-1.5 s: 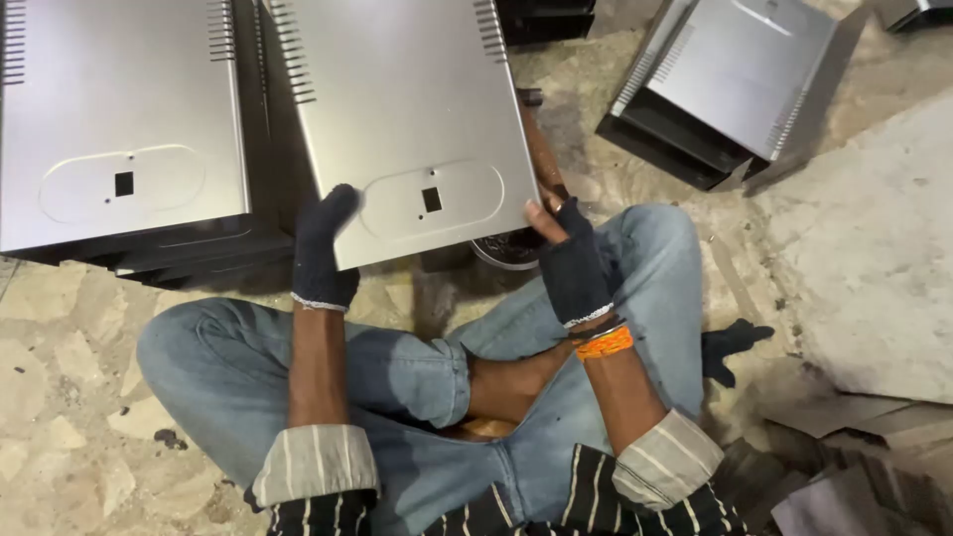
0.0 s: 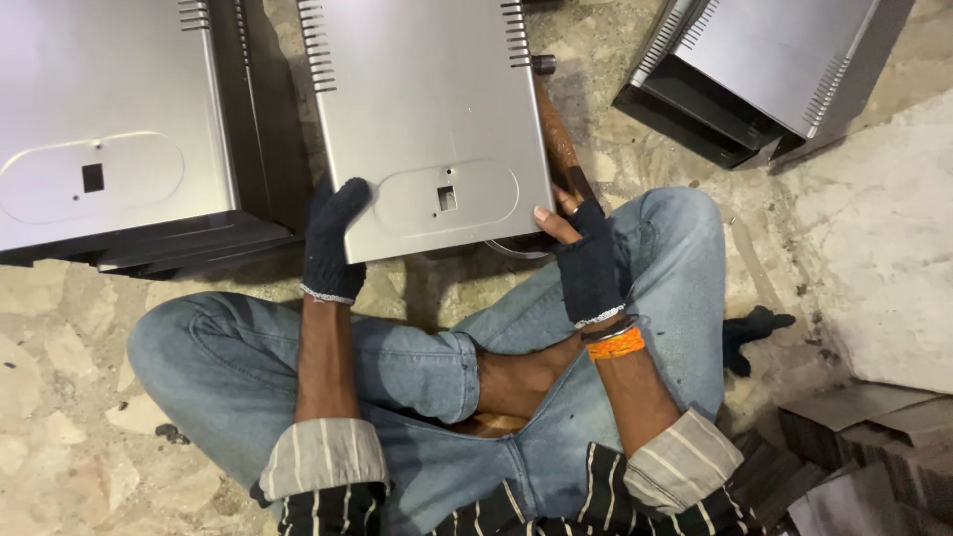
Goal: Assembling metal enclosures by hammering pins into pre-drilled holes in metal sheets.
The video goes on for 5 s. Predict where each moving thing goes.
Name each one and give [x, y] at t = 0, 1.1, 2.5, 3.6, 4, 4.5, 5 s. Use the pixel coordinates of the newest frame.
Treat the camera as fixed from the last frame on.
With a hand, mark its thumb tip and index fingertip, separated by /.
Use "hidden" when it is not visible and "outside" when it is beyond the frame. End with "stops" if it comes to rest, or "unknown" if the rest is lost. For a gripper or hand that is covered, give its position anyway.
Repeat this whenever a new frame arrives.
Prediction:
vented silver sheet-metal cover: [429, 119] [430, 108] [426, 105] [413, 107] [414, 105] [423, 117] [417, 124]
wooden-handled hammer: [558, 137] [558, 137] [550, 129] [536, 214] [527, 229] [623, 152] [523, 255]
left hand: [357, 189]/[358, 165] [354, 200]/[361, 185] [352, 195]/[358, 178] [366, 189]/[367, 167] [364, 187]/[365, 164] [366, 194]/[363, 169] [368, 199]/[367, 178]
right hand: [542, 213]/[541, 185] [550, 211]/[551, 179] [552, 134]/[563, 122] [517, 262]/[534, 248] [508, 273]/[532, 267] [592, 212]/[610, 166] [510, 308]/[543, 270]

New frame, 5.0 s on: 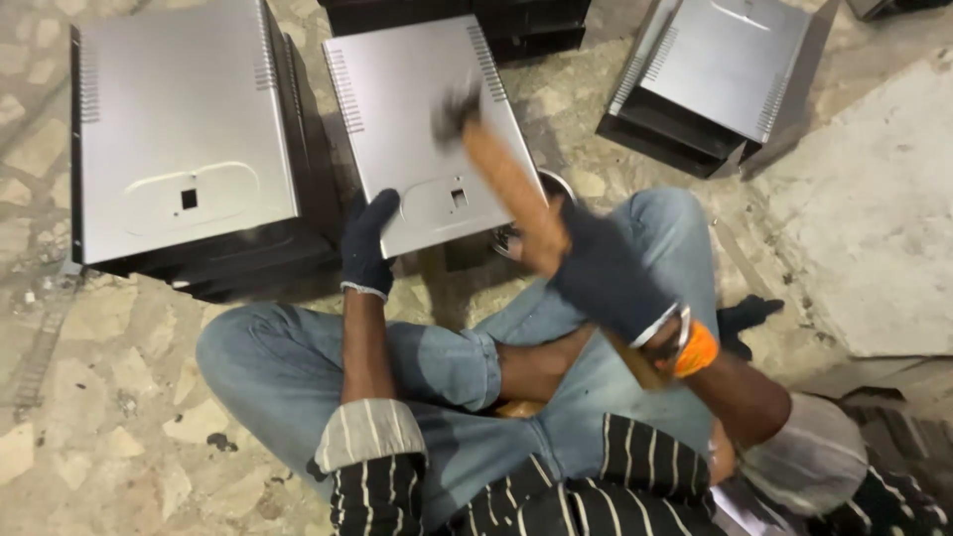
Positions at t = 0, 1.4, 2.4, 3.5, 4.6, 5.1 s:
vented silver sheet-metal cover: [429, 134] [431, 146] [438, 148] [164, 68] [127, 120] [118, 125]
wooden-handled hammer: [524, 208] [587, 108] [534, 156] [517, 154] stops
left hand: [390, 197]/[387, 183] [388, 208]/[386, 195] [388, 218]/[388, 207] [106, 203]/[127, 162] [77, 220]/[106, 252] [54, 217]/[75, 232]
right hand: [517, 255]/[542, 229] [556, 168]/[595, 171] [539, 181]/[548, 172] outside [223, 134]/[234, 96] [200, 124]/[215, 89]

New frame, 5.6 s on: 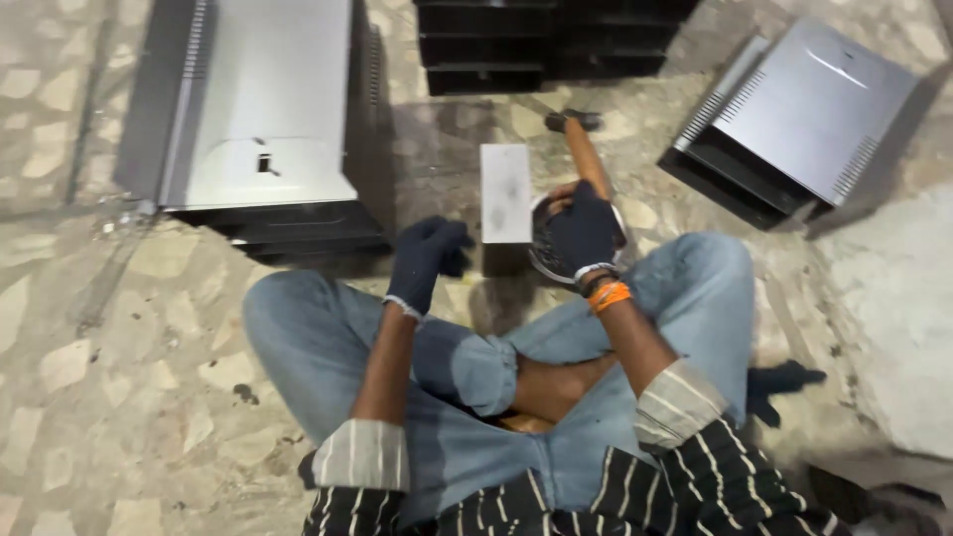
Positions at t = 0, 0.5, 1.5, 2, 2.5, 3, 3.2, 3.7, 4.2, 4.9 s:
vented silver sheet-metal cover: [816, 112] [816, 112] [816, 112] [816, 112] [816, 112] [816, 112] [816, 112] [816, 112] [855, 95] [836, 127]
left hand: [458, 224]/[462, 238] [471, 214]/[478, 209] [464, 219]/[468, 211] [469, 220]/[470, 212] [472, 221]/[472, 211] [470, 222]/[471, 211] [461, 215]/[464, 204] [622, 179]/[621, 159] [710, 192]/[704, 180] [648, 166]/[649, 164]
right hand: [582, 179]/[563, 188] [558, 252]/[561, 239] [493, 219]/[496, 212] [511, 215]/[494, 202] [518, 190]/[513, 144] [518, 190]/[510, 154] [517, 191]/[512, 158] [671, 185]/[681, 177] [715, 105]/[728, 107] [709, 158]/[719, 147]

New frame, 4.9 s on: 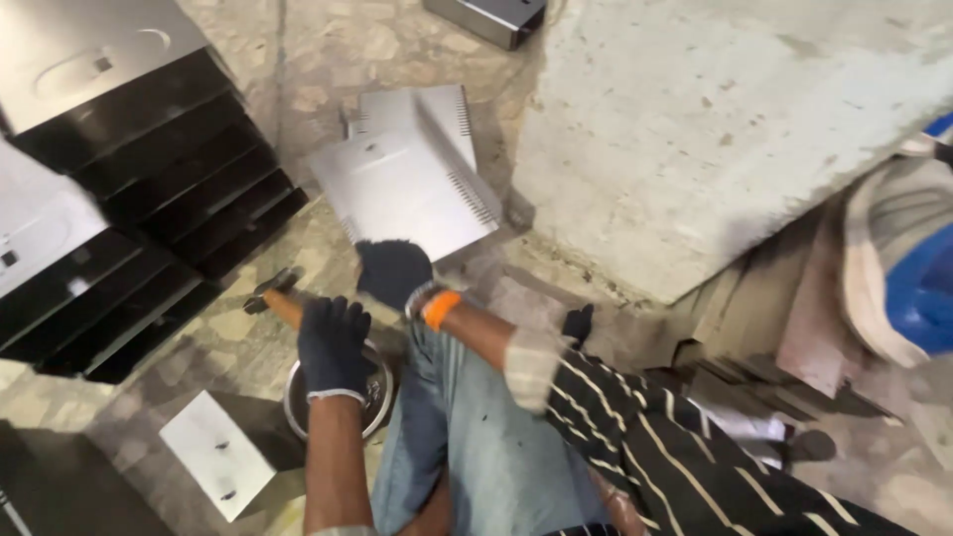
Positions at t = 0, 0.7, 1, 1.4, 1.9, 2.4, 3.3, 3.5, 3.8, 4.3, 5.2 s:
vented silver sheet-metal cover: [405, 197] [322, 278] [342, 287] [372, 284] [432, 282] [165, 410] [176, 399] [179, 404] [183, 403] [185, 401] [192, 395]
left hand: [327, 305]/[329, 301] [338, 321]/[340, 289] [270, 373]/[311, 312] [262, 391]/[300, 355] [334, 461]/[358, 424] outside/[118, 534] [147, 522]/[155, 496] [153, 520]/[156, 495] [156, 517]/[159, 495] [163, 514]/[166, 492] [156, 508]/[157, 488]
right hand: [360, 268]/[361, 253] [470, 197]/[465, 180] [435, 243]/[433, 247] [463, 261]/[427, 230] [340, 326]/[307, 321] [222, 400]/[207, 325] [271, 453]/[264, 386] [269, 455]/[263, 386] [270, 455]/[265, 383] [274, 455]/[268, 382] [279, 446]/[272, 378]

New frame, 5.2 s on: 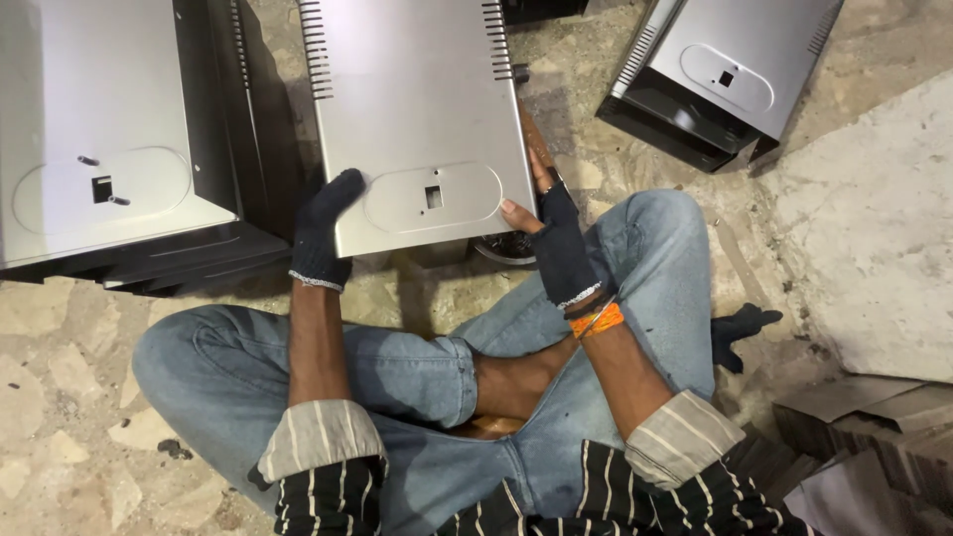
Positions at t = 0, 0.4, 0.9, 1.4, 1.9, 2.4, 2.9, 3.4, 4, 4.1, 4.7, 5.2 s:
vented silver sheet-metal cover: [421, 116] [424, 116] [420, 114] [412, 117] [400, 122] [405, 130] [404, 126] [408, 127] stops
wooden-handled hammer: [535, 137] [535, 137] [535, 135] [563, 93] [499, 252] [720, 135] [575, 159] [566, 174] [637, 131] [665, 124] [532, 114] [522, 151]
left hand: [351, 184]/[353, 170] [353, 183]/[355, 169] [355, 187]/[361, 176] [354, 184]/[352, 169] [352, 188]/[350, 165] [354, 194]/[349, 170] [355, 191]/[352, 167] [357, 193]/[353, 171] [359, 198]/[356, 176] [361, 201]/[355, 180] [361, 204]/[357, 184] [353, 205]/[357, 191]
right hand: [502, 204]/[527, 145] [506, 202]/[526, 148] [546, 160]/[556, 133] [550, 201]/[573, 153] [475, 286]/[506, 259] [514, 182]/[572, 140] [489, 204]/[553, 175] [502, 210]/[559, 123] [565, 140]/[596, 111] [581, 148]/[597, 146] [521, 118]/[539, 102] [530, 169]/[543, 147]

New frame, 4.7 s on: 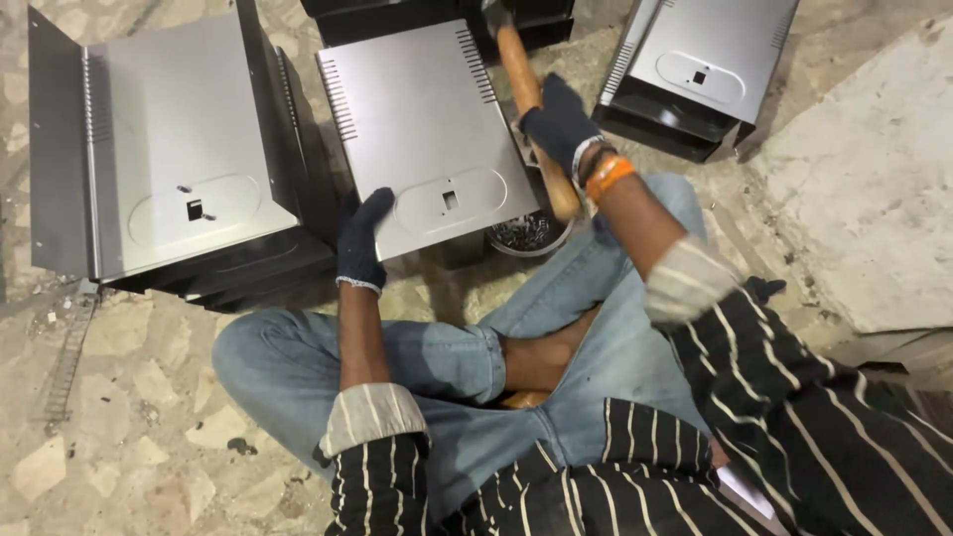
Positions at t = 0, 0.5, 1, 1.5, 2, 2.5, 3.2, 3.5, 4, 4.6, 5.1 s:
vented silver sheet-metal cover: [426, 137] [425, 135] [406, 69] [135, 59] [119, 95] [146, 104] stops
wooden-handled hammer: [532, 107] [527, 143] [522, 141] stops
left hand: [387, 197]/[382, 182] [380, 200]/[382, 190] [319, 166]/[328, 135] [137, 155]/[132, 134] [83, 195]/[98, 172] [364, 190]/[364, 186] [424, 238]/[422, 208] [424, 222]/[414, 204] [396, 211]/[406, 195] [394, 211]/[405, 194] [461, 226]/[413, 183]
right hand: [522, 111]/[538, 98] [534, 159]/[545, 140] [502, 135]/[493, 139] [231, 81]/[268, 47] [208, 151]/[256, 99] [492, 144]/[488, 147] [506, 225]/[503, 214] [504, 223]/[500, 210] [485, 163]/[483, 161] [452, 217]/[442, 206] [433, 217]/[439, 207]

